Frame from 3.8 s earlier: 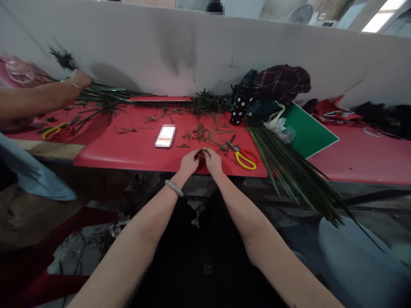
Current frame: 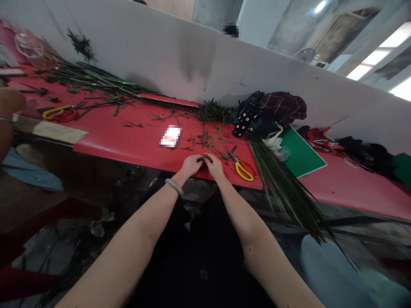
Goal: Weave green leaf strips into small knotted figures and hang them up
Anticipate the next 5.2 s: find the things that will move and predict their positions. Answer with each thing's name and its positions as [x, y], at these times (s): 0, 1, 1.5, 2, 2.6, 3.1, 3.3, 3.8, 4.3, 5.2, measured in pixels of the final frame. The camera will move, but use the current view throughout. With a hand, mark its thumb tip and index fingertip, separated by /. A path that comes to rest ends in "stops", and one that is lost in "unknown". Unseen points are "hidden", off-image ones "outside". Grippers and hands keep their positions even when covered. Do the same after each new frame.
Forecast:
green woven leaf figure: [205, 151] [206, 142] [201, 140] [205, 139] [210, 140] [214, 138] stops

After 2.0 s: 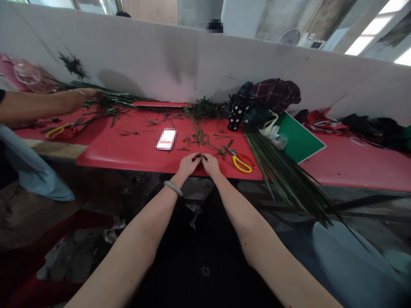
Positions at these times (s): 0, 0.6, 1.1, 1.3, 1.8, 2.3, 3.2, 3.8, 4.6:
green woven leaf figure: [198, 137] [204, 137] [207, 135] [207, 135] [206, 135] [205, 135] [205, 133] stops

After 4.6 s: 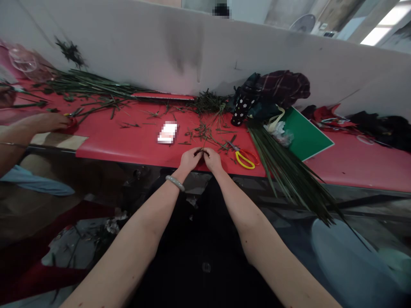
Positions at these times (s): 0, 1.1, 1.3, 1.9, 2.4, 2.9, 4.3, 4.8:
green woven leaf figure: [211, 127] [201, 128] [205, 127] [205, 135] [206, 124] [198, 124] [219, 134] [214, 130]

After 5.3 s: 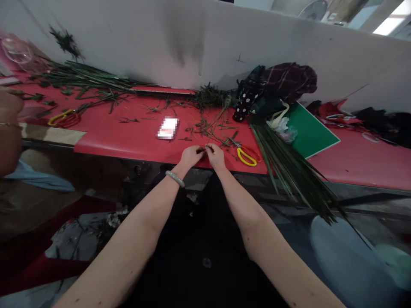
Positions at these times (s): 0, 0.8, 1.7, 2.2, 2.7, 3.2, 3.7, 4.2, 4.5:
green woven leaf figure: [216, 122] [198, 123] [214, 129] [220, 138] [217, 137] [195, 124] [195, 125] [207, 125] [211, 124]
left hand: [204, 152]/[203, 151] [201, 152]/[202, 154] [198, 150]/[200, 151] [198, 149]/[200, 151] [197, 148]/[198, 150] [195, 145]/[196, 145] [202, 149]/[201, 148] stops

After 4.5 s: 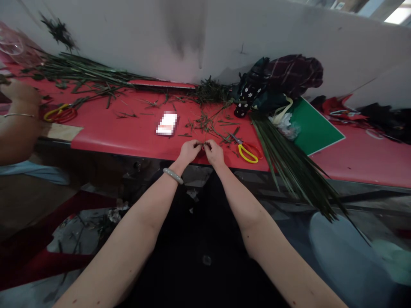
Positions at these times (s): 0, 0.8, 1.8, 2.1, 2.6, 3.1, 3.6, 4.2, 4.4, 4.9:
green woven leaf figure: [212, 120] [210, 119] [212, 118] [202, 117] [216, 118] [222, 121] [218, 118] [216, 121] [214, 123] [217, 121]
left hand: [201, 145]/[203, 146] [201, 147]/[204, 145] [200, 149]/[205, 146] [201, 150]/[206, 148] [202, 149]/[205, 147] [203, 153]/[206, 150] [204, 152]/[207, 150] [205, 152]/[207, 149] [200, 142]/[201, 137] [189, 138]/[190, 134]
right hand: [205, 146]/[203, 145] [206, 146]/[204, 142] [207, 142]/[204, 145] [206, 141]/[204, 146] [205, 138]/[204, 133] [210, 131]/[206, 132] [216, 128]/[213, 133] [222, 125]/[219, 128] [220, 129]/[218, 132] [221, 128]/[219, 134]

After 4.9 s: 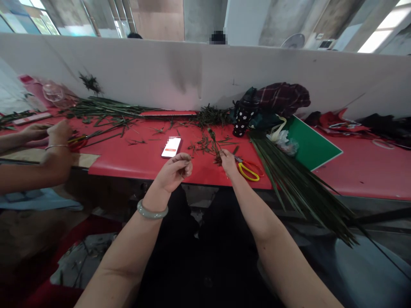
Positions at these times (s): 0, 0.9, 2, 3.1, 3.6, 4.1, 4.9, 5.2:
green woven leaf figure: [215, 144] [200, 161] [201, 161] [201, 167] [201, 160] [201, 154] [196, 160] [190, 159]
scissors with red and yellow handles: [243, 165] [243, 165] [243, 165] [243, 165] [234, 159] [255, 153] [205, 193] [203, 185]
left hand: [188, 163]/[189, 159] [151, 147]/[149, 146] [165, 151]/[164, 149] [197, 175]/[194, 171] unknown
right hand: [219, 150]/[218, 155] [217, 168]/[214, 169] [217, 167]/[214, 167] [245, 169]/[247, 164] [232, 161]/[233, 155] [250, 158]/[251, 148] [203, 189]/[203, 193] [202, 178]/[202, 190]

